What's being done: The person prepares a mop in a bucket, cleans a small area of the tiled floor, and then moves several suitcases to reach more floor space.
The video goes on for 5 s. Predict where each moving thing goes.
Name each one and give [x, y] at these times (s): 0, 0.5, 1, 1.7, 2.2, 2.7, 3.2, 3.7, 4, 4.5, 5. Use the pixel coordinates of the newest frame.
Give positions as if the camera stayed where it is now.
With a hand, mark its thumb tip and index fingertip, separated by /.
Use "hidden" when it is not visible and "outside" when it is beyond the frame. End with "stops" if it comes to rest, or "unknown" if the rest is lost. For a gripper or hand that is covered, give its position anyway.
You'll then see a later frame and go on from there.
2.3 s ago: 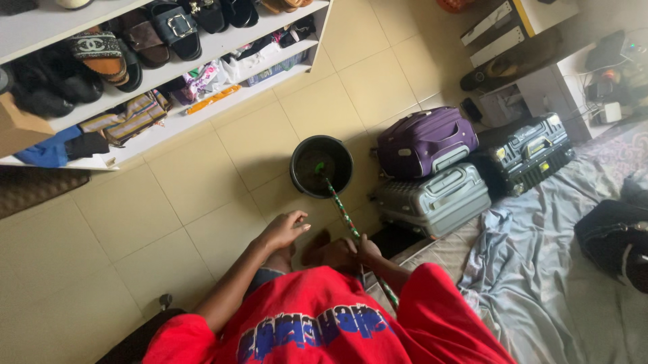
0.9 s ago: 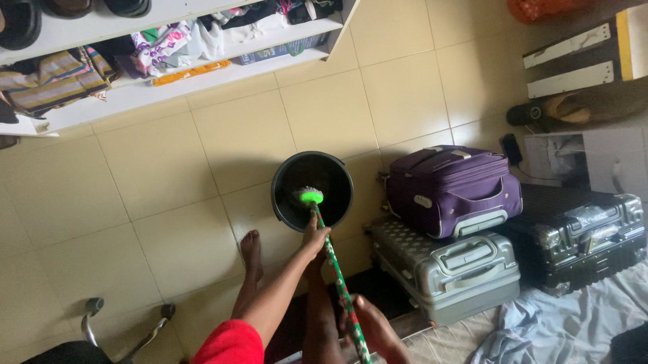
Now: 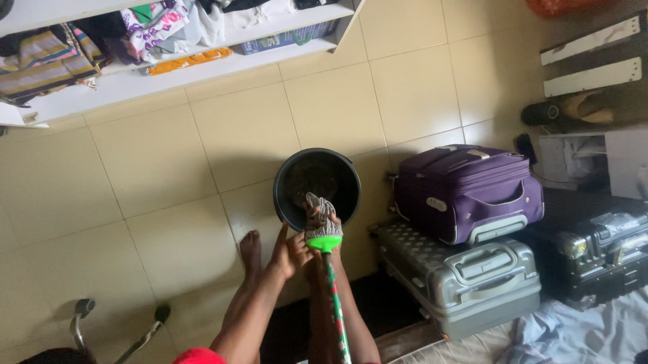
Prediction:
string mop with green patterned handle: [331, 278] [329, 271] [325, 273] [319, 278] [323, 273] [337, 275] [350, 281] [398, 281] [470, 242] [451, 161] [471, 115]
left hand: [290, 221]/[311, 224] [324, 185]/[329, 182] [330, 175]/[327, 181] [330, 177]/[325, 184] [325, 185]/[320, 187] [343, 250]/[319, 230] [351, 220]/[325, 202] [380, 194]/[362, 177] [403, 206]/[394, 188] [423, 299]/[450, 228] [515, 303]/[496, 265]
right hand: [333, 214]/[309, 203] [325, 212]/[316, 209] [317, 208]/[317, 211] [315, 214]/[318, 208] [327, 212]/[317, 211] [343, 210]/[327, 213] [363, 250]/[345, 245] outside/[412, 322] [465, 211]/[452, 190] [436, 168]/[431, 172] [423, 130]/[420, 132]

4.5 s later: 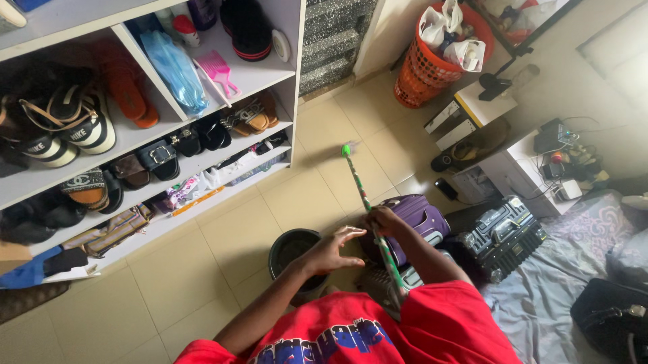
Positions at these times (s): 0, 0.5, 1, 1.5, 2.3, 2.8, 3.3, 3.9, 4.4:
string mop with green patterned handle: [369, 207] [364, 185] [395, 117] [376, 104] [406, 66] [410, 65] [413, 56] [430, 69] [429, 53]
left hand: [360, 264]/[363, 234] [391, 252]/[381, 241] [400, 137]/[399, 145] [419, 101]/[412, 113] [404, 79]/[404, 83] [415, 71]/[412, 79] [415, 56]/[416, 66] [433, 75]/[429, 85] [445, 60]/[436, 68]
right hand: [362, 213]/[362, 216] [353, 196]/[352, 197] [387, 133]/[382, 126] [348, 135]/[359, 138] [383, 89]/[389, 89] [392, 83]/[398, 70] [377, 84]/[386, 89] [397, 94]/[404, 98] [399, 78]/[406, 71]

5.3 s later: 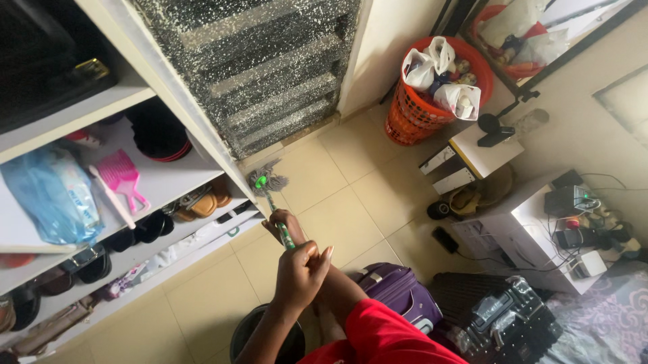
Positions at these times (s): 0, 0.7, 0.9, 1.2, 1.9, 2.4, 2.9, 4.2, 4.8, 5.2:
string mop with green patterned handle: [273, 210] [341, 164] [374, 166] [352, 209] [316, 218] [394, 170] [433, 146] [316, 223] [319, 189] [274, 216]
left hand: [331, 251]/[314, 266] [347, 222]/[329, 230] [362, 209]/[347, 220] [353, 271]/[331, 282] [287, 285]/[295, 289] [364, 203]/[368, 215] [418, 170]/[415, 177] [342, 267]/[322, 285] [342, 230]/[332, 243] [324, 252]/[311, 269]
right hand: [263, 225]/[273, 223] [324, 192]/[331, 188] [347, 191]/[357, 190] [326, 232]/[338, 235] [297, 242]/[303, 244] [367, 192]/[371, 181] [403, 165]/[414, 156] [294, 243]/[308, 251] [305, 210]/[312, 207] [272, 231]/[281, 235]

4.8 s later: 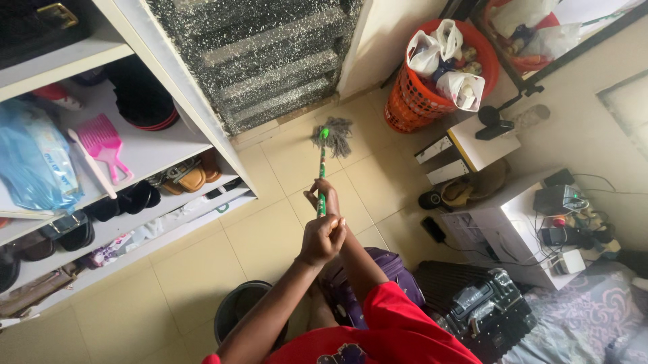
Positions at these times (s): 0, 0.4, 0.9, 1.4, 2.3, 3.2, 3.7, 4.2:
string mop with green patterned handle: [322, 174] [274, 199] [279, 237] [370, 198] [285, 255] [426, 201] [454, 166] [458, 152]
left hand: [344, 219]/[332, 231] [325, 240]/[310, 257] [313, 295]/[298, 315] [352, 234]/[339, 247] [300, 312]/[272, 323] [411, 265]/[385, 274] [440, 205]/[432, 203] [432, 189]/[437, 188]
right hand: [305, 194]/[312, 191] [270, 213]/[279, 217] [272, 252]/[281, 255] [343, 215]/[350, 218] [263, 272]/[274, 275] [385, 212]/[393, 221] [416, 181]/[427, 177] [424, 167]/[433, 165]

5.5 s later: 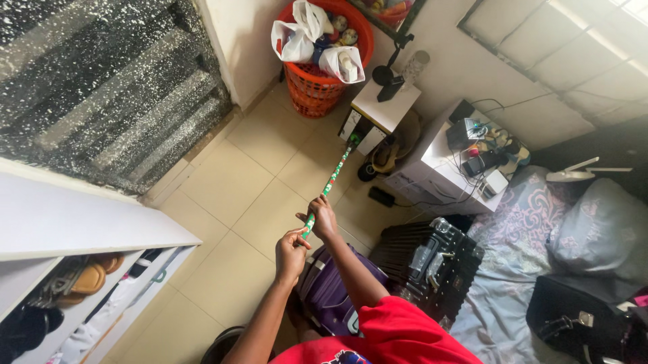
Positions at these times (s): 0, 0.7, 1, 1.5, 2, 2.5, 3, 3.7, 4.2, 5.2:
string mop with green patterned handle: [328, 188] [307, 236] [274, 277] [288, 256] [291, 255] [225, 317] [282, 236] [144, 299] [163, 363] [214, 361]
left hand: [304, 250]/[308, 244] [291, 294]/[294, 283] [261, 358]/[273, 329] [277, 315]/[278, 323] [269, 300]/[278, 306] outside [261, 297]/[268, 297] [170, 347]/[179, 345] outside outside
right hand: [298, 217]/[312, 215] [285, 247]/[292, 243] [253, 287]/[269, 291] [275, 260]/[286, 266] [272, 269]/[286, 272] [236, 326]/[251, 327] [269, 258]/[274, 255] [167, 312]/[164, 303] [185, 361]/[191, 354] [224, 363]/[228, 360]

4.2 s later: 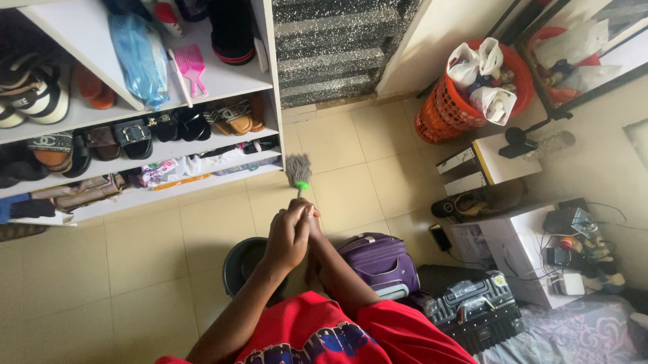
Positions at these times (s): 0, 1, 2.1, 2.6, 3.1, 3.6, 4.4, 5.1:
string mop with green patterned handle: [300, 194] [315, 224] [412, 209] [369, 222] [267, 194] [218, 214] [284, 210] [278, 181]
left hand: [308, 214]/[315, 214] [303, 282]/[307, 282] [394, 247]/[409, 228] [381, 236]/[387, 219] [294, 235]/[291, 231] [249, 222]/[247, 213] [248, 226]/[251, 222] [234, 239]/[207, 188]
right hand: [283, 215]/[290, 213] [298, 239]/[304, 238] [383, 211]/[391, 214] [341, 213]/[346, 208] [273, 197]/[274, 188] [254, 198]/[262, 184] [270, 198]/[276, 192] [270, 171]/[262, 167]

